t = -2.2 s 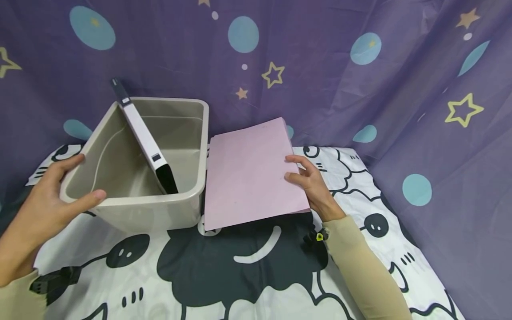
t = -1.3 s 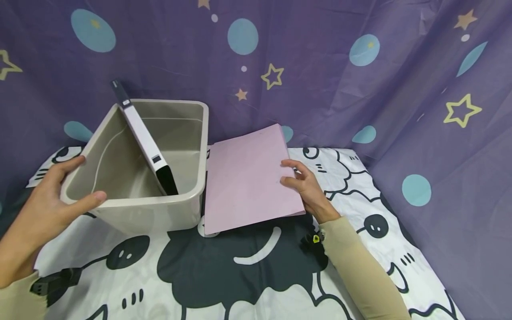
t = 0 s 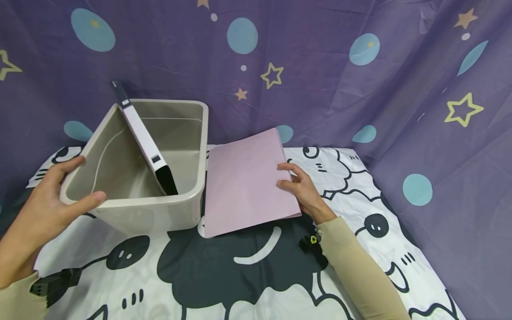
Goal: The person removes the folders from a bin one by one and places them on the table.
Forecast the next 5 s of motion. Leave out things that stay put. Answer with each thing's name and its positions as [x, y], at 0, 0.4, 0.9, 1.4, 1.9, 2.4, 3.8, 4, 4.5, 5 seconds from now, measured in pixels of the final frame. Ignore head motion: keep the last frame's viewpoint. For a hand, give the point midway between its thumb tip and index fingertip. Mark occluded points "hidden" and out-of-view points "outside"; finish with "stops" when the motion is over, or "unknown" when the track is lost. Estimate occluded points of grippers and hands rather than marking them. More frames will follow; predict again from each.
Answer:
right hand: [272, 175] [271, 176] [272, 177] [272, 178] [273, 178] [273, 180] [275, 181] [275, 182] [275, 184] [275, 186]

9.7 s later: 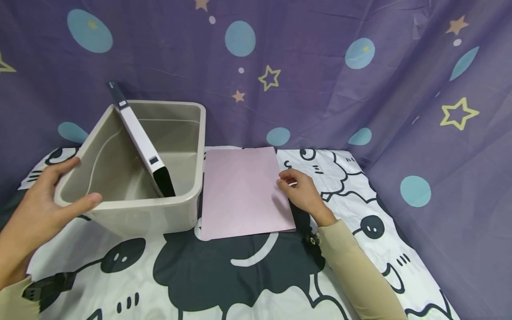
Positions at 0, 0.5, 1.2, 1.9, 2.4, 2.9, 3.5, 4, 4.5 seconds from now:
right hand: [273, 178] [268, 180] [262, 184] [256, 185] [246, 184] [239, 181] [231, 175] [222, 168] [213, 160]

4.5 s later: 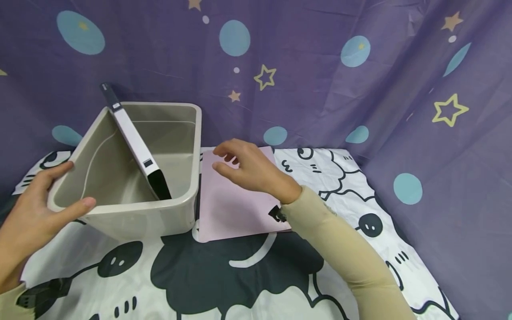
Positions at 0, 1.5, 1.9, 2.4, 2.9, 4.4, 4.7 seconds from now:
black folder with white spine label: [138, 152] [138, 152] [138, 152] [138, 152] [139, 152] [156, 153] [157, 153]
right hand: [209, 160] [169, 142] [150, 142] [130, 146] [126, 151] [148, 143] [151, 145]

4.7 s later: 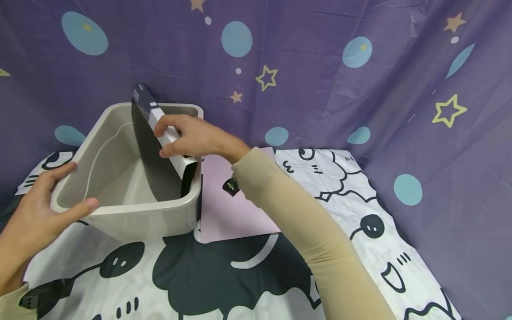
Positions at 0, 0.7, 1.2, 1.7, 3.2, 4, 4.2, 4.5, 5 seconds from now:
black folder with white spine label: [159, 153] [162, 154] [164, 152] [169, 149] [176, 148] stops
right hand: [154, 145] [158, 146] [162, 145] [174, 139] [187, 133] [192, 130] [194, 130] [192, 128] [196, 129]

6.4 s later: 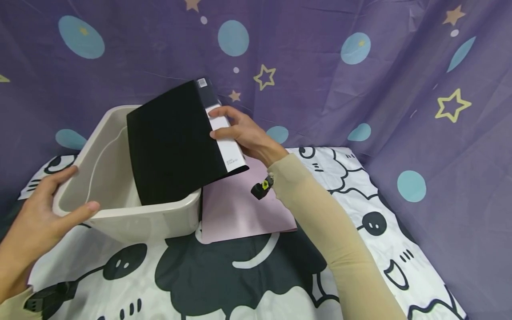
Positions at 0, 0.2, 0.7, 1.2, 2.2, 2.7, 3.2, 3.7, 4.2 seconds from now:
black folder with white spine label: [181, 146] [182, 144] [186, 143] [194, 144] [207, 143] [213, 144] [217, 143] [224, 145] [232, 144]
right hand: [204, 128] [206, 126] [210, 125] [220, 125] [236, 125] [244, 128] [247, 128] [256, 129] [265, 128]

